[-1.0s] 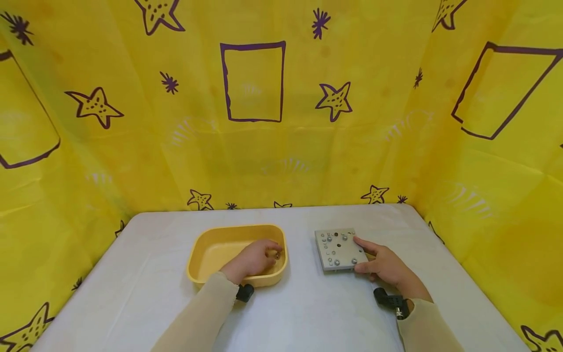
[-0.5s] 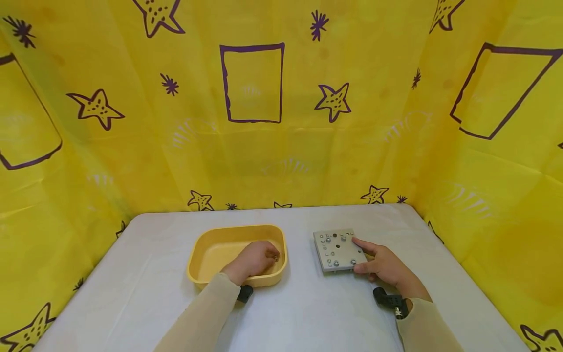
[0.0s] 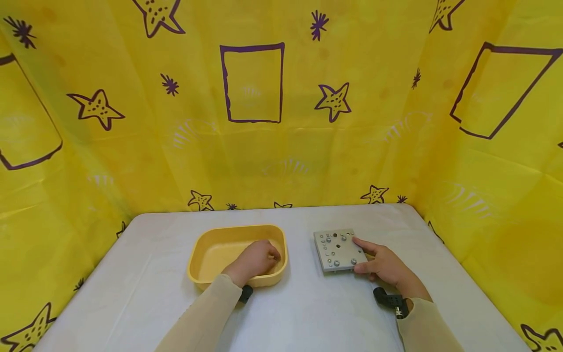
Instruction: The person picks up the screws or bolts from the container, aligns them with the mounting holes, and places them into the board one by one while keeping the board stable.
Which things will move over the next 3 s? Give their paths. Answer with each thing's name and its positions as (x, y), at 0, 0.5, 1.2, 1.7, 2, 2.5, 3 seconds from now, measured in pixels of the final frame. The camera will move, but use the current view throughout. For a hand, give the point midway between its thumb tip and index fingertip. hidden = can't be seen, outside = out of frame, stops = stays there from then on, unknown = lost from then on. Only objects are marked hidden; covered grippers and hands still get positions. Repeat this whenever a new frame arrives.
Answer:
small metal screw: hidden hidden (277, 238) (310, 231) (331, 236) (338, 243) (338, 243)
left hand: (273, 263) (271, 263) (277, 232) (311, 234) (328, 237) (336, 241) (336, 245)

